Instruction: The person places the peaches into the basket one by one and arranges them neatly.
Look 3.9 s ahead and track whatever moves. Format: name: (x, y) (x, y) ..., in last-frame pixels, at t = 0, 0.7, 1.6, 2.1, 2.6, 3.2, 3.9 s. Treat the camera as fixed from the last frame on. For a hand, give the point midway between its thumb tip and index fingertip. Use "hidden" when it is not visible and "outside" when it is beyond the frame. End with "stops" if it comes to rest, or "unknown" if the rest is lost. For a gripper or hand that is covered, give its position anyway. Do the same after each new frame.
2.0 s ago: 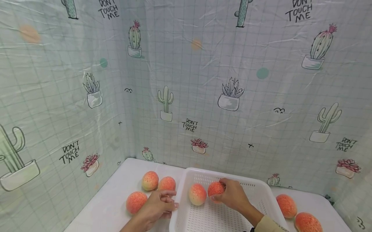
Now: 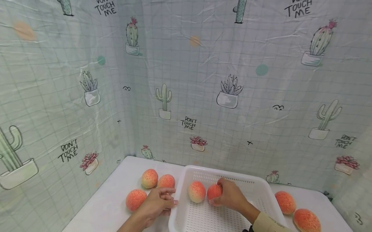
right hand: (213, 196) (228, 186) (277, 185) (303, 211) (304, 220) (305, 223) (309, 224)

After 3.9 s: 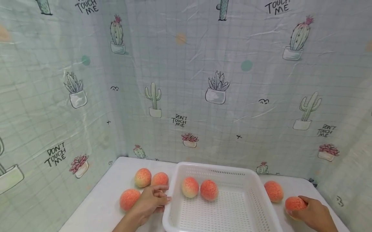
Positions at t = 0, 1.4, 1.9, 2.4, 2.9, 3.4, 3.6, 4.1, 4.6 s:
red-orange peach: (295, 207) (290, 197) (280, 192) (269, 187) (259, 184) (251, 182) (249, 182) (244, 180) (239, 180)
right hand: (296, 211) (285, 196) (274, 189) (265, 185) (255, 181) (247, 180) (244, 179) (240, 179) (235, 179)

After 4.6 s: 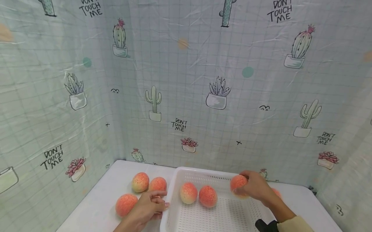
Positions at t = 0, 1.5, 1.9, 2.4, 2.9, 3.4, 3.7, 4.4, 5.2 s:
red-orange peach: (239, 186) (232, 191) (231, 192) (229, 196) (227, 198) (227, 200) stops
right hand: (235, 185) (227, 192) (226, 193) (225, 196) (222, 198) (222, 199) (224, 199) (246, 183) (275, 194)

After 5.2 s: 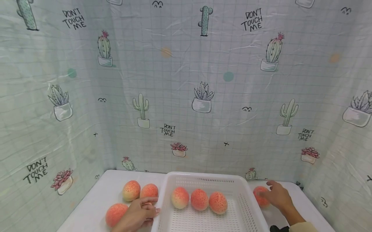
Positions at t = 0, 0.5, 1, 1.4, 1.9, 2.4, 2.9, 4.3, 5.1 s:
red-orange peach: (262, 197) (261, 195) (262, 195) (262, 195) (265, 194) (268, 192) (264, 189) (243, 201) (241, 203)
right hand: (263, 191) (262, 195) (262, 195) (262, 194) (264, 193) (266, 189) (261, 186) (238, 200) (236, 204)

